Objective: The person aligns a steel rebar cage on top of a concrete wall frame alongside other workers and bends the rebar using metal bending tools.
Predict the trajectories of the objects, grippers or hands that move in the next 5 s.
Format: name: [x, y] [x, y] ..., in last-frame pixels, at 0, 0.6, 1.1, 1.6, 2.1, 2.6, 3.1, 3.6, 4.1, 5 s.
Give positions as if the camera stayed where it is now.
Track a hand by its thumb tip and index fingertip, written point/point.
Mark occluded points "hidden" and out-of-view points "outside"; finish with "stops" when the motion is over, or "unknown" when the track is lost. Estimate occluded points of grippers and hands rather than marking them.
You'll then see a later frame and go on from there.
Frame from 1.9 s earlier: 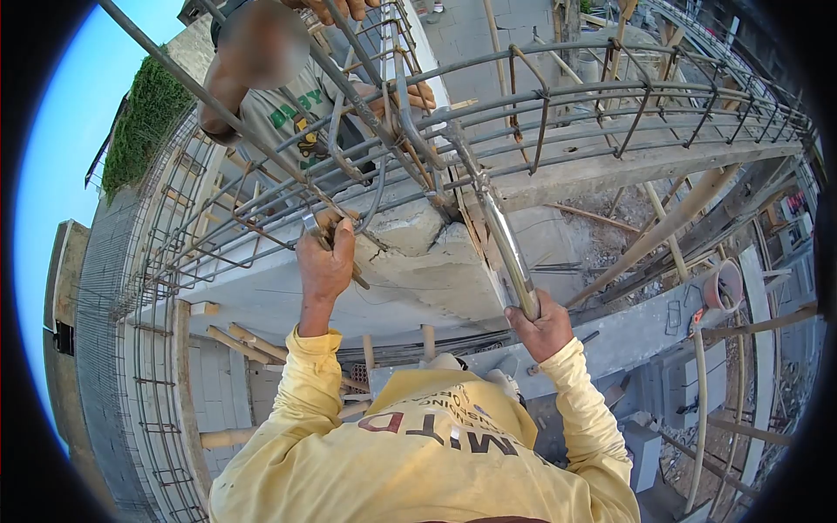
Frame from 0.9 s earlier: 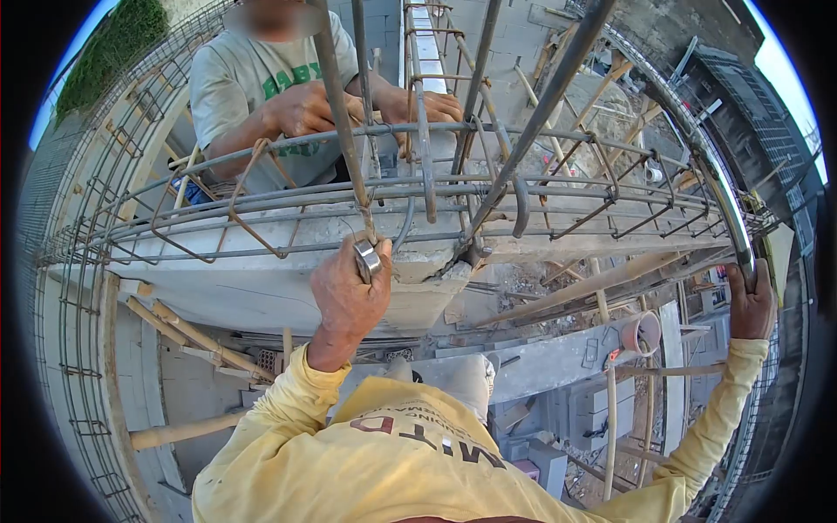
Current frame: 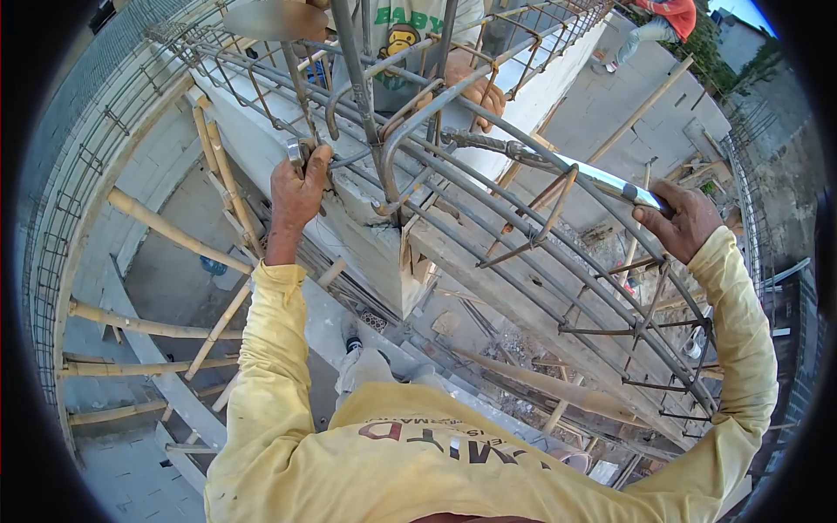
long steel rebar bending bar: [556, 165] [549, 182] [542, 180] [535, 169] [537, 174] [543, 171] [546, 168] [555, 169] [586, 135] hidden
small steel wrench and pliers bunch: [298, 160] [296, 164] [297, 161] [301, 154] [304, 155] [307, 155] [310, 153] [314, 152] [314, 153] [271, 156]
left hand: [325, 150]/[324, 153] [323, 150]/[321, 152] [326, 150]/[319, 162] [333, 139]/[320, 151] [330, 140]/[322, 147] [332, 143]/[325, 144] [332, 142]/[321, 151] [333, 142]/[317, 150] [334, 144]/[317, 151] [305, 139]/[308, 120]
right hand: [639, 218]/[655, 208] [642, 244]/[641, 215] [640, 233]/[645, 214] [635, 218]/[634, 203] [630, 220]/[632, 205] [629, 225]/[626, 206] [625, 224]/[628, 207] [633, 231]/[640, 206] [674, 190]/[680, 164] [764, 423]/[769, 423]

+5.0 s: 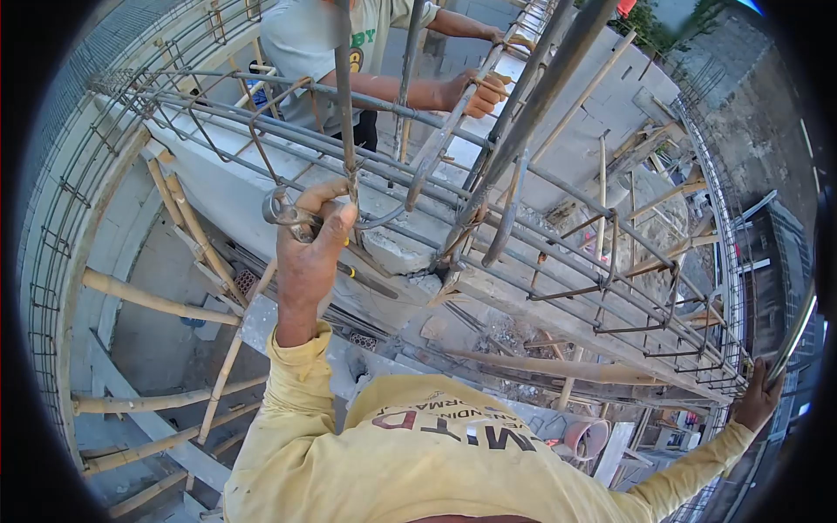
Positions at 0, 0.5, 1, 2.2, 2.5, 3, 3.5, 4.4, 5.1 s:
long steel rebar bending bar: [798, 329] [764, 404] [789, 300] [768, 312] [762, 328] [773, 264] [764, 312] [520, 337] [498, 338]
small steel wrench and pliers bunch: [307, 233] [306, 229] [326, 239] [315, 252] [281, 272] [423, 274] [434, 269] [422, 265] [413, 256]
left hand: [348, 209]/[340, 183] [355, 216]/[347, 189] [331, 196]/[326, 168] [294, 211]/[295, 192] [280, 238]/[279, 229] [468, 276]/[436, 245] [470, 263]/[447, 253] [465, 274]/[442, 250] [454, 273]/[439, 251]
right hand: [765, 360]/[768, 359] [730, 402]/[731, 399] [718, 351]/[720, 351] [703, 356]/[700, 353] [700, 364]/[696, 361] [698, 357]/[700, 354] [699, 377]/[700, 373] [522, 416]/[532, 415] [499, 412]/[508, 410]

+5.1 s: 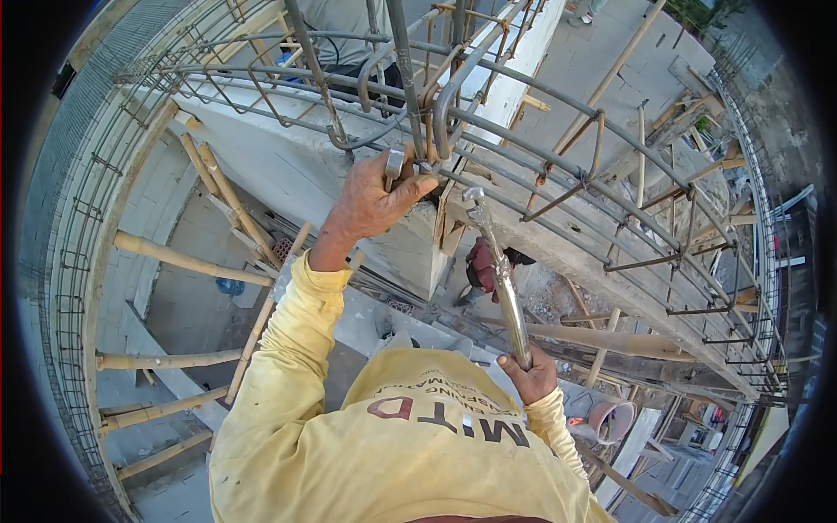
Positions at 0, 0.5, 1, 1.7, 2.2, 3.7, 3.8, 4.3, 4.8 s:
long steel rebar bending bar: [502, 277] [621, 294] hidden [542, 286] [460, 253] [452, 260] stops
small steel wrench and pliers bunch: [394, 170] [397, 166] [403, 168] [393, 171] [391, 171] [402, 157] [402, 157] [376, 166] [368, 170]
left hand: [433, 185]/[423, 168] [436, 183]/[431, 164] [440, 181]/[430, 164] [435, 180]/[429, 164] [436, 178]/[425, 161] [436, 180]/[423, 166] [437, 176]/[424, 164] [421, 181]/[424, 150] [415, 182]/[425, 147]
right hand: [499, 361]/[511, 361] [526, 390]/[541, 389] [802, 354]/[800, 328] [515, 374]/[533, 373] [458, 333]/[475, 334] [406, 322]/[414, 328] [402, 322]/[410, 328] [396, 318]/[400, 324] [397, 319]/[402, 324]

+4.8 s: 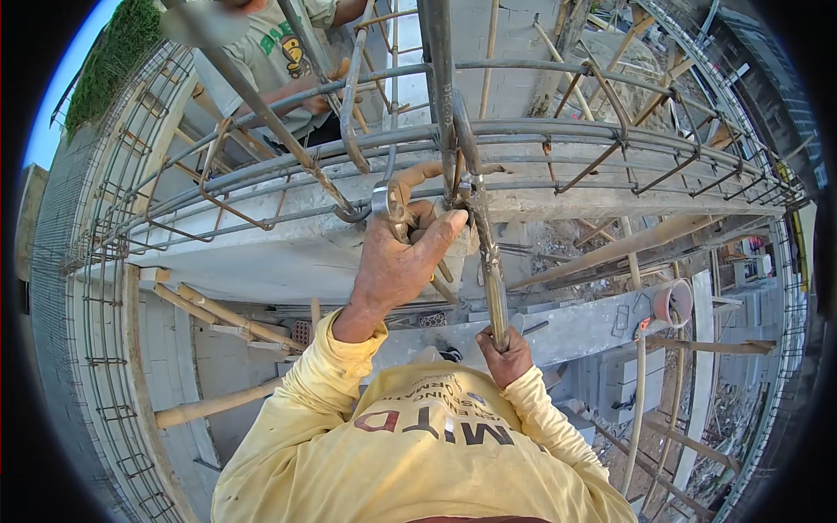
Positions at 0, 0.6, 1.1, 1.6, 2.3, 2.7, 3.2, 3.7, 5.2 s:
long steel rebar bending bar: [490, 264] [478, 260] [480, 258] [480, 257] [720, 130] [648, 217] [527, 248] [527, 243] [573, 192]
small steel wrench and pliers bunch: [404, 229] [419, 201] [421, 193] [415, 206] [424, 212] [419, 219] [417, 230] [429, 223] [450, 208]
left hand: [461, 216]/[445, 176] [473, 188]/[449, 186] [476, 180]/[455, 177] [469, 194]/[452, 179] [473, 203]/[454, 181] [464, 201]/[445, 184] [463, 205]/[443, 191] [459, 202]/[440, 190] [478, 203]/[450, 191]
right hand: [480, 340]/[487, 342] [472, 346]/[479, 350] [481, 350]/[489, 349] [491, 334]/[502, 331] [736, 248]/[740, 243] [614, 296]/[615, 291] [565, 314]/[577, 313] [576, 306]/[582, 303] [634, 301]/[647, 264]

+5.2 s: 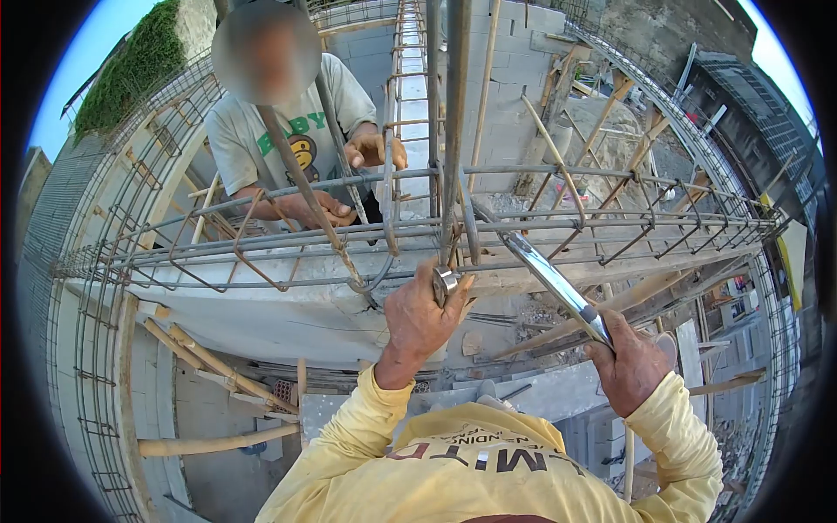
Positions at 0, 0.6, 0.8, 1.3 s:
long steel rebar bending bar: [543, 271] [546, 280] [548, 296] [543, 295]
right hand: [595, 353]/[606, 322] [580, 353]/[590, 336] [575, 363]/[583, 357] [579, 366]/[583, 361]

